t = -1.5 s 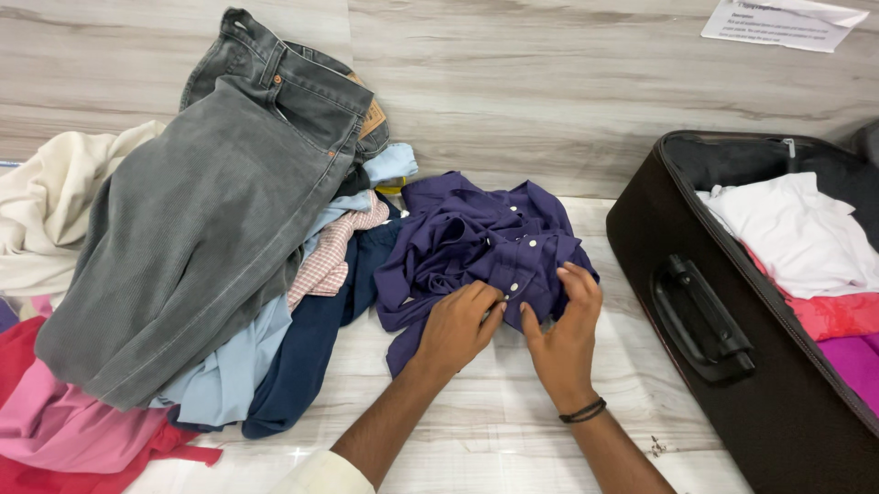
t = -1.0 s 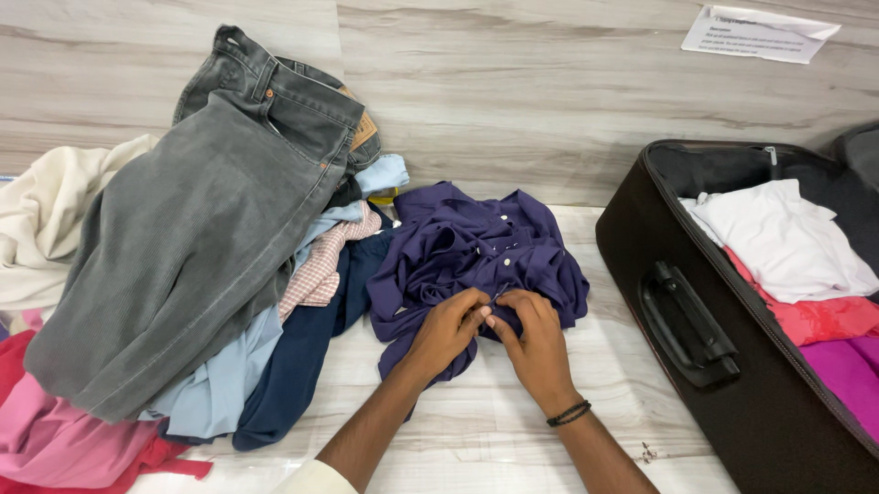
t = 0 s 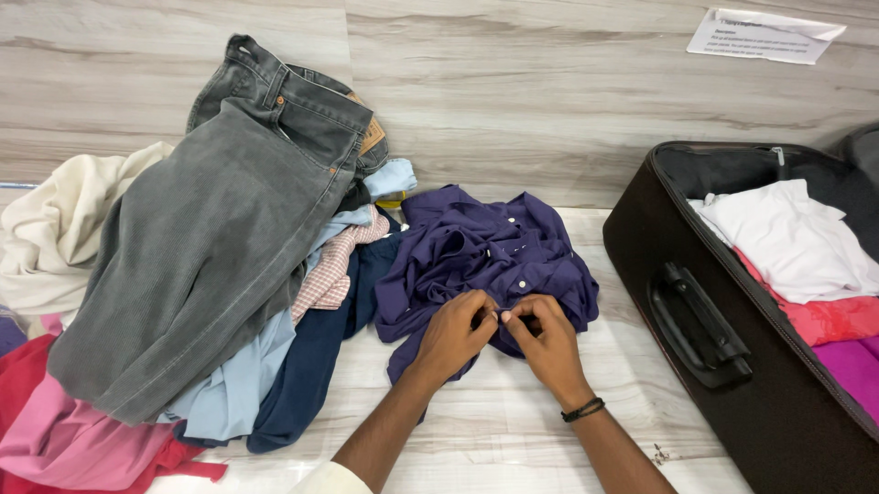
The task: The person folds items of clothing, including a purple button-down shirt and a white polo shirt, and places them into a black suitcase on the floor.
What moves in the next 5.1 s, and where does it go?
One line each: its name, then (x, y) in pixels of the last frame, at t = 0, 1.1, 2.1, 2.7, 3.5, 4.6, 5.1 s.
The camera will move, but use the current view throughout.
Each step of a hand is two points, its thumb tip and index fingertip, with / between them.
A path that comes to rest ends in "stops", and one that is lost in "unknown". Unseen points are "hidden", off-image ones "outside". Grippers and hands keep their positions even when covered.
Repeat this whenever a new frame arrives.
left hand: (494, 315)/(485, 315) (502, 315)/(499, 313) (491, 304)/(487, 306) (471, 305)/(476, 302) (501, 310)/(497, 316) stops
right hand: (505, 319)/(512, 313) (499, 326)/(507, 321) (497, 316)/(502, 314) (511, 317)/(540, 277) (505, 317)/(507, 297) (510, 310)/(507, 307) (515, 309)/(508, 310)

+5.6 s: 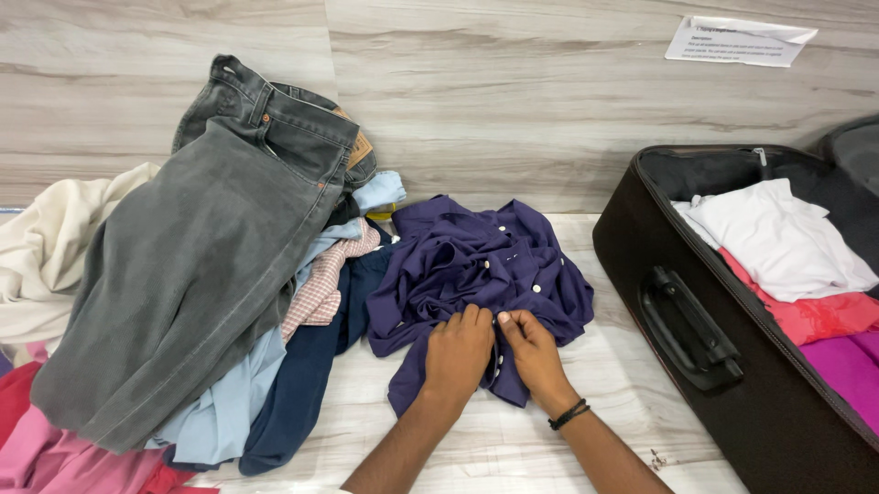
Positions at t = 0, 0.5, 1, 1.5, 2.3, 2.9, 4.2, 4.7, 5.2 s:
purple button-down shirt: (477, 280) (473, 279) (475, 281) (475, 281) (479, 282) (476, 285) (480, 285) (495, 284) (496, 374)
left hand: (489, 324)/(481, 328) (489, 319)/(484, 317) (492, 325)/(485, 323) (498, 328)/(493, 324) (496, 322)/(490, 327) (497, 330)/(491, 325) (487, 319)/(483, 326) outside/(568, 493) (503, 442)/(503, 439)
right hand: (504, 316)/(495, 325) (503, 318)/(495, 326) (507, 316)/(498, 329) (514, 315)/(499, 324) (494, 341)/(507, 346) (507, 333)/(505, 345) (500, 342)/(499, 339) (547, 306)/(551, 304) (491, 324)/(500, 261)

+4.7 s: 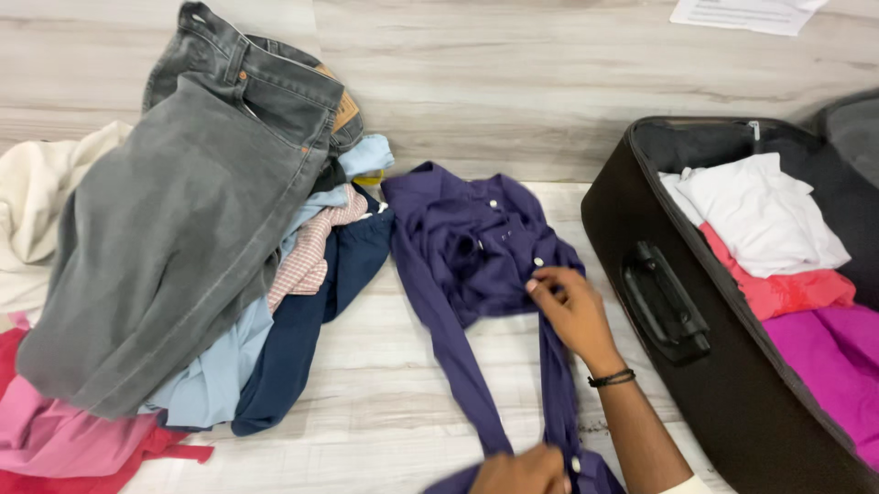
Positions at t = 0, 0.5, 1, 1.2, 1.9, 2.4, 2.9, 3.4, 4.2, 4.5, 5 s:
purple button-down shirt: (481, 261) (480, 344) (522, 284) (593, 196) (741, 140) (821, 120) (551, 316) (499, 392) (501, 409) (485, 410) (513, 375)
left hand: (559, 462)/(541, 459) (482, 415)/(482, 411) (401, 213)/(417, 190) (499, 282)/(513, 261) (667, 402)/(598, 238) (666, 323)/(631, 241) (414, 253)/(425, 224) (440, 400)/(443, 379) (407, 420)/(416, 410) (416, 440)/(431, 347) (475, 438)/(485, 344)
right hand: (531, 284)/(535, 281) (476, 298)/(487, 236) (589, 97)/(576, 75) outside outside outside (731, 385)/(679, 362) (486, 440)/(526, 347) (499, 402)/(490, 373) (500, 387)/(503, 394) (515, 449)/(505, 382)

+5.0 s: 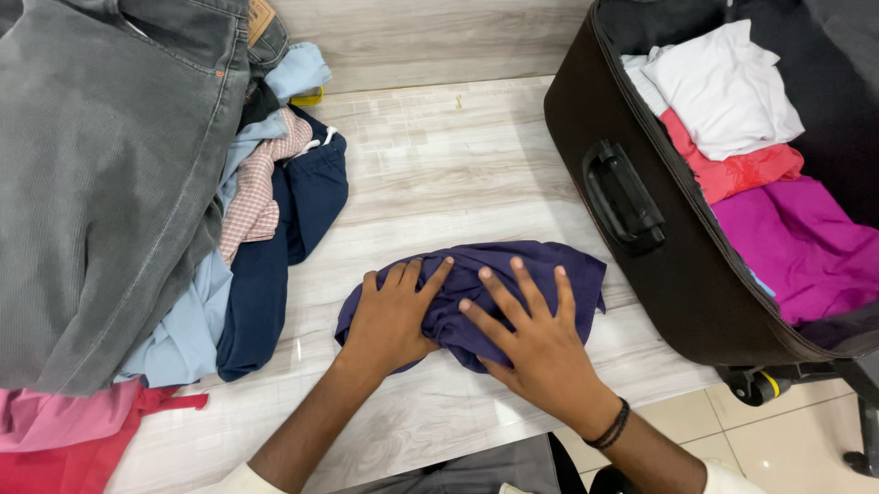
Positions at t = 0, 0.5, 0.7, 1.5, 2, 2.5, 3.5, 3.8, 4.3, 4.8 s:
purple button-down shirt: (474, 295) (484, 292) (472, 279) (452, 283) (426, 247) outside outside outside stops
white polo shirt with blue collar: (724, 92) (724, 92) (724, 92) (724, 92) (724, 92) (724, 92) (724, 92) (724, 92) (796, 61) (765, 80)
left hand: (449, 347)/(448, 261) (438, 346)/(444, 275) (436, 334)/(436, 271) (420, 283)/(431, 247) (407, 317)/(432, 261) (168, 205)/(131, 40) (63, 145)/outside (381, 60)/(377, 14) (760, 101)/(792, 87) (709, 151)/(744, 119)
right hand: (485, 355)/(469, 299) (648, 240)/(636, 244) (488, 338)/(499, 267) (459, 272)/(461, 223) (464, 249)/(426, 203) outside (141, 105)/(105, 49) (399, 74)/(399, 46) (751, 135)/(772, 113) (736, 151)/(773, 81)

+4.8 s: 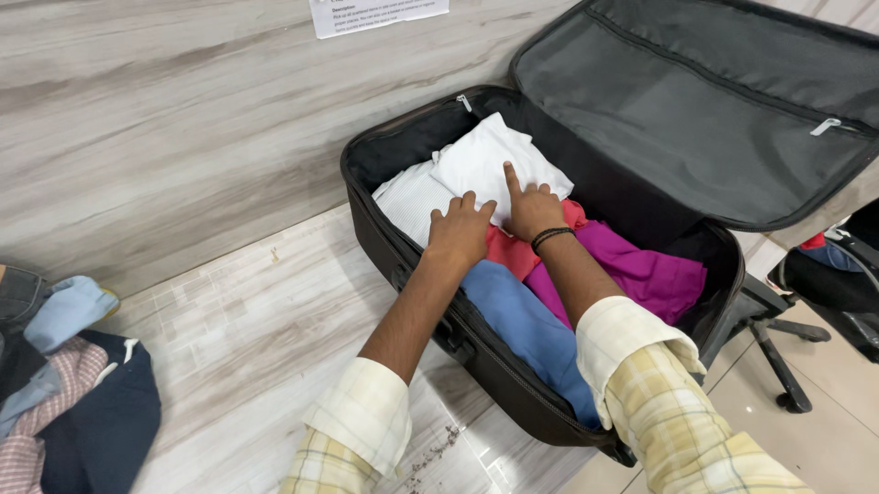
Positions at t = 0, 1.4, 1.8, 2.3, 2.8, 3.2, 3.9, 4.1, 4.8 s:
white polo shirt with blue collar: (497, 167) (231, 421) (228, 430) (235, 480) outside outside outside outside outside
left hand: (477, 238)/(490, 204) (205, 474)/(187, 440) outside/(190, 491) outside outside outside outside/(202, 463) outside outside
right hand: (509, 223)/(505, 165) (294, 435)/(285, 384) (313, 447)/(311, 420) outside/(325, 458) outside (232, 475)/(230, 478) outside/(232, 479) (352, 372)/(331, 345) outside

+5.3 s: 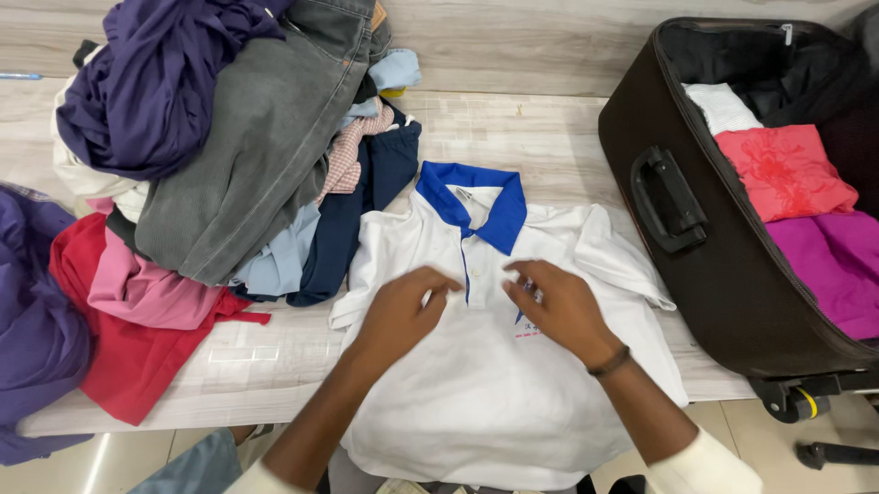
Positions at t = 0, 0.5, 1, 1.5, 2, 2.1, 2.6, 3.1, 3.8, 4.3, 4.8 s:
white polo shirt with blue collar: (494, 336) (488, 293) (483, 282) (484, 285) (488, 287) (489, 290) (485, 292) (488, 292) (487, 295) (484, 290) (487, 274)
left hand: (438, 293)/(455, 288) (440, 193)/(450, 179) (462, 203)/(461, 189) (457, 194)/(457, 186) (462, 187)/(456, 189) (456, 179)/(449, 176) (441, 180)/(416, 150) (435, 184)/(446, 163) (434, 174)/(435, 146) (448, 197)/(458, 184) (459, 189)/(464, 169)
right hand: (511, 286)/(512, 270) (468, 203)/(479, 208) (482, 197)/(483, 200) (482, 186)/(490, 190) (497, 179)/(502, 182) (508, 171)/(522, 177) (530, 188)/(532, 168) (541, 203)/(548, 185) (574, 152)/(584, 146) (489, 209)/(495, 197) (472, 200)/(483, 195)

